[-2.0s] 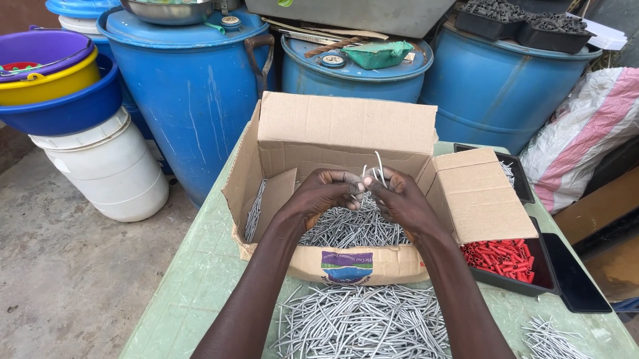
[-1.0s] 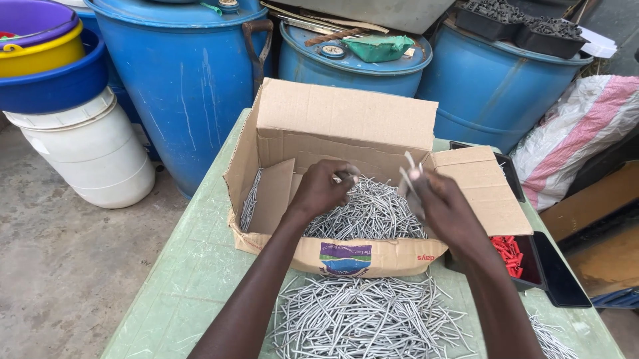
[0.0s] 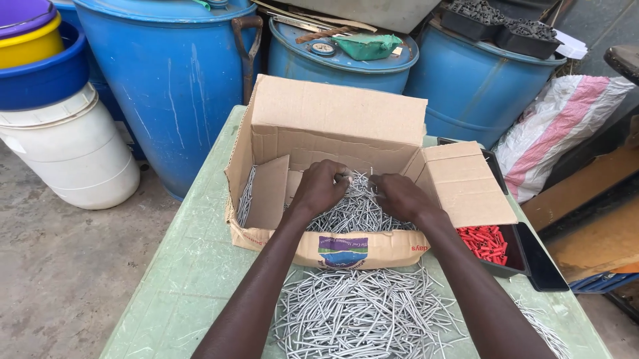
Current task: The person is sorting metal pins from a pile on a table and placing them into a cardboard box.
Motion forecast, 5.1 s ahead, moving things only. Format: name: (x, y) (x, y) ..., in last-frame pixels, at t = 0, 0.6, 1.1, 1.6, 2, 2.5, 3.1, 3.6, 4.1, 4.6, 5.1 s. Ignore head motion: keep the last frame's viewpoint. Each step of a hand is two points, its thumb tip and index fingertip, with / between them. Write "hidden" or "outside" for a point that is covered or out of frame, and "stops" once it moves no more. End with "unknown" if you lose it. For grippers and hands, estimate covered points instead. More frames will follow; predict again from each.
small bunch of metal pins: hidden (378, 177) (377, 178) (375, 178) (378, 175) (384, 171) (379, 178) (393, 174) stops
few metal pins: hidden hidden hidden hidden hidden hidden hidden hidden hidden (338, 194) (357, 170)
left hand: (345, 180)/(351, 175) (356, 178)/(363, 168) (367, 191)/(365, 181) (361, 193)/(359, 189) (362, 189)/(360, 190) (342, 171)/(333, 151) (360, 175)/(368, 182) (323, 201)/(329, 199) (314, 209)/(329, 198) (338, 199)/(344, 189) (350, 182)/(358, 177)
right hand: (378, 199)/(370, 187) (382, 175)/(374, 171) (378, 175)/(370, 172) (370, 179)/(366, 170) (376, 174)/(369, 164) (381, 170)/(374, 160) (376, 170)/(366, 163) (394, 162)/(382, 166) (392, 162)/(380, 167) (391, 165)/(380, 165) (376, 167)/(374, 166)

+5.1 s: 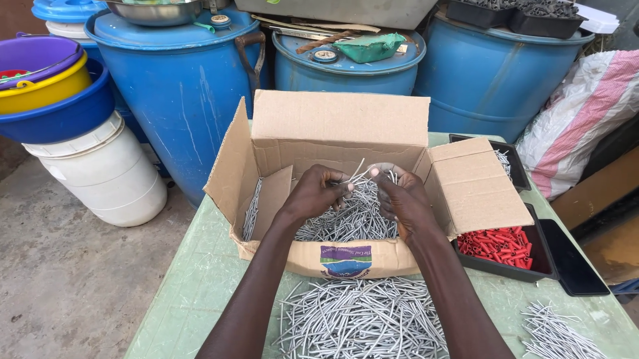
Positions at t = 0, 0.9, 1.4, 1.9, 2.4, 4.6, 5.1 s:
small bunch of metal pins: (390, 178) (408, 180) (396, 181) (391, 181) (398, 191) hidden hidden
few metal pins: (354, 177) (347, 176) (344, 168) (352, 175) (364, 180) hidden hidden
left hand: (347, 189)/(356, 183) (349, 180)/(354, 177) (345, 170)/(351, 165) (358, 176)/(362, 173) (352, 181)/(358, 175) unknown
right hand: (370, 173)/(369, 172) (414, 160)/(409, 172) (379, 168)/(364, 173) (369, 172)/(363, 168) (400, 166)/(388, 175) (351, 342)/(333, 315) (409, 215)/(405, 200)

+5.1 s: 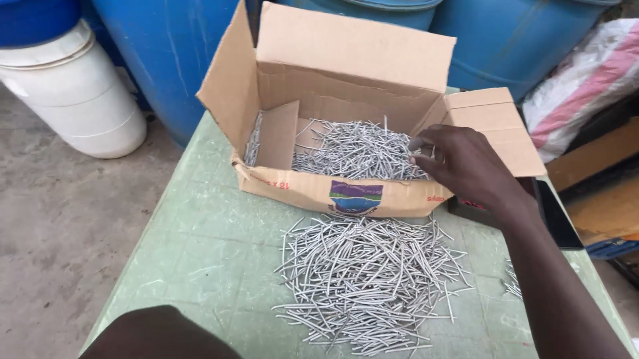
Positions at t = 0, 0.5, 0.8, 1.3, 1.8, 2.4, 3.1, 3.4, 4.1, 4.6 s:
small bunch of metal pins: hidden hidden hidden (406, 134) (391, 110) (387, 97) (401, 138) (397, 134) (402, 121) (410, 116)
few metal pins: hidden hidden hidden (344, 104) (329, 115) (337, 119) (333, 122) (336, 123) (326, 103) (345, 106)
left hand: (604, 220)/(571, 212) (362, 155)/(366, 144) (342, 155)/(350, 147) (340, 110)/(347, 102) (328, 109)/(330, 103) (337, 125)/(342, 123) (336, 128)/(336, 124) (341, 129)/(345, 127) (320, 94)/(330, 91) (365, 115)/(358, 114)
right hand: (416, 160)/(413, 145) (385, 169)/(392, 160) (382, 150)/(387, 142) (400, 141)/(395, 135) (393, 117)/(395, 110) (386, 96)/(382, 97) (395, 143)/(404, 154) (392, 136)/(390, 142) (396, 121)/(391, 129) (400, 115)/(399, 123)

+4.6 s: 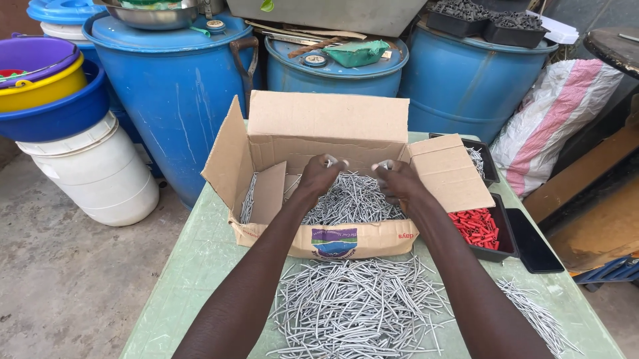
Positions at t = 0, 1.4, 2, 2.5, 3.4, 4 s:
small bunch of metal pins: (383, 167) hidden (335, 251) hidden hidden hidden
left hand: (347, 169)/(343, 168) (368, 173)/(388, 151) (324, 216)/(338, 193) (289, 222)/(302, 202) (331, 179)/(338, 166) (345, 203)/(350, 200)
right hand: (375, 166)/(375, 173) (368, 187)/(355, 202) (327, 216)/(318, 236) (322, 287)/(313, 280) (342, 205)/(347, 195) (388, 156)/(381, 160)

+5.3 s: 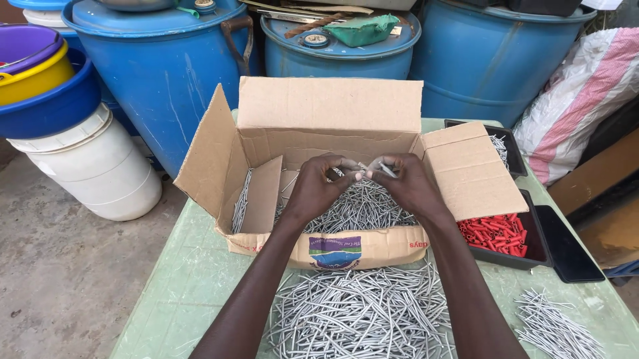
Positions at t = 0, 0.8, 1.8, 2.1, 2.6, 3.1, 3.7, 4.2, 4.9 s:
small bunch of metal pins: (384, 171) (409, 154) (421, 159) (420, 161) (418, 160) (403, 159) (363, 169) hidden hidden
few metal pins: hidden hidden hidden hidden (366, 156) (352, 175) (354, 160) hidden hidden
left hand: (359, 177)/(361, 166) (370, 155)/(370, 154) (362, 197)/(361, 189) (357, 195)/(362, 188) (366, 169)/(365, 160) (364, 170)/(366, 162) (359, 153)/(365, 141) (351, 190)/(340, 197) (341, 200)/(347, 194)
right hand: (367, 176)/(364, 168) (388, 153)/(382, 153) (421, 132)/(412, 151) (420, 132)/(414, 153) (411, 140)/(400, 156) (405, 145)/(386, 160) (356, 157)/(344, 167) (365, 299)/(372, 293) (373, 200)/(369, 186)

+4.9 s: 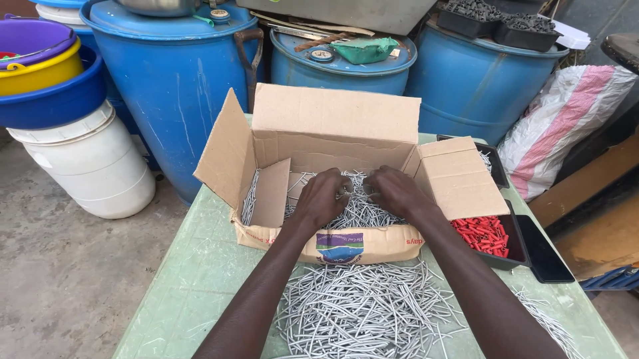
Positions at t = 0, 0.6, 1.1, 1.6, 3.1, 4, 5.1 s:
small bunch of metal pins: hidden hidden (381, 188) (395, 160) (364, 184) (386, 163) (373, 164)
left hand: (343, 198)/(349, 193) (356, 194)/(360, 190) (354, 193)/(357, 192) (355, 180)/(360, 180) (331, 194)/(338, 188) (335, 180)/(340, 173) (351, 185)/(352, 177)
right hand: (371, 200)/(368, 188) (388, 165)/(385, 168) (379, 195)/(377, 182) (383, 161)/(379, 162) (360, 188)/(354, 188) (380, 161)/(373, 155) (361, 161)/(360, 164)

